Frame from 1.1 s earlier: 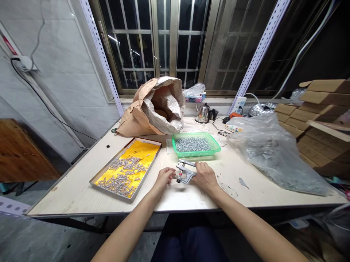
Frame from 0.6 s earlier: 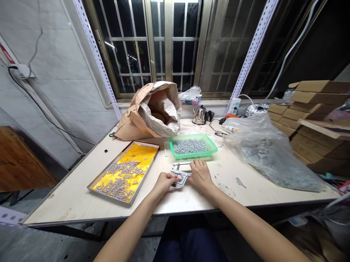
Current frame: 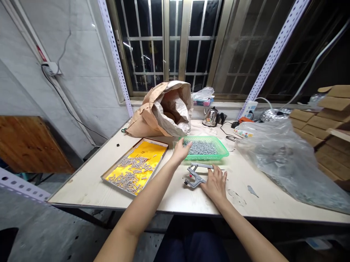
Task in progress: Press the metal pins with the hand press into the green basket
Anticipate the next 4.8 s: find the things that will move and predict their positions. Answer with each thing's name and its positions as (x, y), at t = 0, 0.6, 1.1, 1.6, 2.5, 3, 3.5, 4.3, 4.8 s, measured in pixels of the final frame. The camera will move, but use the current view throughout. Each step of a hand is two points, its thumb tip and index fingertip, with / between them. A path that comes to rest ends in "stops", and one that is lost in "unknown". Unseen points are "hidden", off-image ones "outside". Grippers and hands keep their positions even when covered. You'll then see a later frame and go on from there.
gray metal hand press: (196, 176) (195, 177) (191, 176) (190, 175) (190, 172) (188, 172) (194, 178) stops
small metal pin: hidden hidden (179, 176) (184, 179) (183, 175) (182, 179) (186, 143) hidden hidden
left hand: (188, 144)/(185, 140) (138, 174)/(141, 175) (183, 174)/(180, 175) (187, 181)/(184, 182) (177, 168)/(178, 171) (186, 177)/(183, 181) (189, 145)/(186, 147) (142, 169)/(141, 171) (142, 174)/(142, 175)
right hand: (202, 179)/(208, 169) (199, 178)/(206, 169) (198, 177)/(202, 163) (198, 177)/(201, 162) (197, 174)/(199, 171) (193, 171)/(197, 164) (200, 181)/(205, 171) (196, 180)/(203, 172) (197, 181)/(202, 172)

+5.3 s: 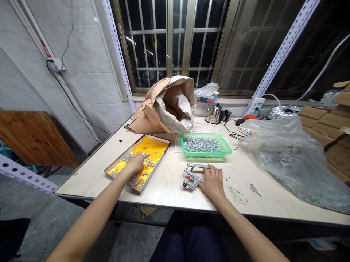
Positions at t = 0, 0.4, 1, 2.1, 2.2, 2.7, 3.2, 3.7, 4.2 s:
gray metal hand press: (194, 177) (194, 177) (193, 176) (191, 174) (192, 174) (192, 177) (194, 172) (189, 169) (197, 175)
small metal pin: hidden (146, 155) hidden (185, 178) (186, 180) (186, 183) (189, 175) (182, 174) (187, 140)
left hand: (140, 167)/(142, 166) (148, 159)/(147, 159) (141, 162)/(142, 163) (189, 181)/(183, 181) (189, 182)/(184, 181) (189, 187)/(186, 185) (180, 160)/(181, 167) (189, 174)/(183, 178) (185, 138)/(184, 138)
right hand: (199, 178)/(203, 170) (199, 179)/(204, 169) (199, 178)/(202, 168) (201, 174)/(200, 158) (201, 174)/(201, 159) (201, 176)/(201, 164) (202, 174)/(202, 172) (195, 170)/(200, 162) (203, 177)/(208, 167)

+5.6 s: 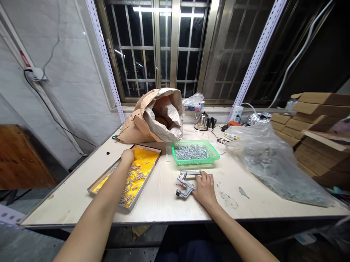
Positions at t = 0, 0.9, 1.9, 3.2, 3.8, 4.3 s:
gray metal hand press: (187, 185) (188, 182) (187, 184) (186, 184) (179, 174) (182, 177)
small metal pin: hidden (181, 186) (181, 190) (178, 189) (173, 178) (173, 182)
left hand: (134, 156)/(133, 154) (183, 186)/(180, 187) (184, 193)/(180, 193) (181, 186)/(178, 189) (170, 172)/(171, 179) (174, 178)/(172, 181)
right hand: (194, 186)/(196, 177) (194, 182)/(198, 170) (196, 185)/(199, 170) (192, 183)/(196, 173) (184, 173)/(188, 169) (187, 180)/(193, 171)

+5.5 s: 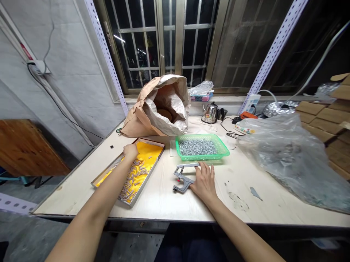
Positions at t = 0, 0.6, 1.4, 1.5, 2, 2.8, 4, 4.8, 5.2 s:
small metal pin: hidden (173, 178) (178, 184) (178, 184) (178, 186) (177, 187) (177, 188) (179, 189) (181, 191)
left hand: (136, 151)/(135, 149) (175, 175)/(171, 175) (182, 184)/(178, 184) (182, 185)/(178, 185) (180, 188)/(178, 188) (180, 188)/(177, 188) (182, 190)/(177, 190) (184, 191)/(180, 191) (185, 192)/(183, 194)

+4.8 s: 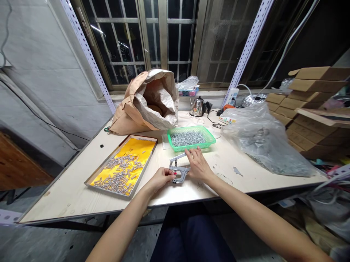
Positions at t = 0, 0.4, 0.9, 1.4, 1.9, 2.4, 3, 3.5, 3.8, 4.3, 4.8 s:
small metal pin: hidden hidden hidden hidden hidden hidden hidden (173, 170) (177, 174) stops
left hand: (179, 177)/(176, 178) (179, 178)/(178, 181) (177, 182)/(178, 183) (163, 158)/(165, 162) (175, 169)/(172, 173) (145, 134)/(145, 136) (133, 144)/(132, 142) (176, 170)/(174, 171) (180, 172)/(179, 175) (179, 177)/(177, 181) (179, 177)/(177, 179)
right hand: (187, 167)/(185, 150) (189, 166)/(186, 151) (189, 167)/(188, 153) (186, 167)/(188, 165) (187, 164)/(191, 155) (191, 169)/(195, 159) (191, 169)/(192, 160) stops

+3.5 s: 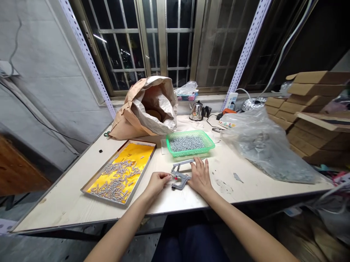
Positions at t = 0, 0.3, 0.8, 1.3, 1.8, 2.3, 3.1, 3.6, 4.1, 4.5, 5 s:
gray metal hand press: (181, 176) (181, 176) (181, 176) (181, 177) (180, 172) (180, 172) (188, 176) (186, 177) (185, 177) (183, 178) (182, 180)
small metal pin: (171, 177) (175, 180) (175, 183) (174, 183) (176, 175) (172, 176) hidden hidden hidden hidden hidden
left hand: (174, 176)/(173, 177) (178, 179)/(177, 181) (178, 184)/(176, 188) (177, 184)/(175, 186) (165, 167)/(168, 171) (175, 177)/(175, 179) (127, 153)/(127, 153) (140, 160)/(142, 158) (156, 180)/(159, 181) (181, 183)/(177, 185) (181, 188)/(175, 187)
right hand: (187, 175)/(190, 164) (188, 173)/(190, 163) (189, 174)/(190, 161) (188, 173)/(189, 164) (189, 173)/(189, 172) (187, 173)/(191, 163) (194, 178)/(199, 168) (193, 177)/(196, 166) (192, 175)/(193, 164) (192, 177)/(193, 161) (191, 178)/(192, 161)

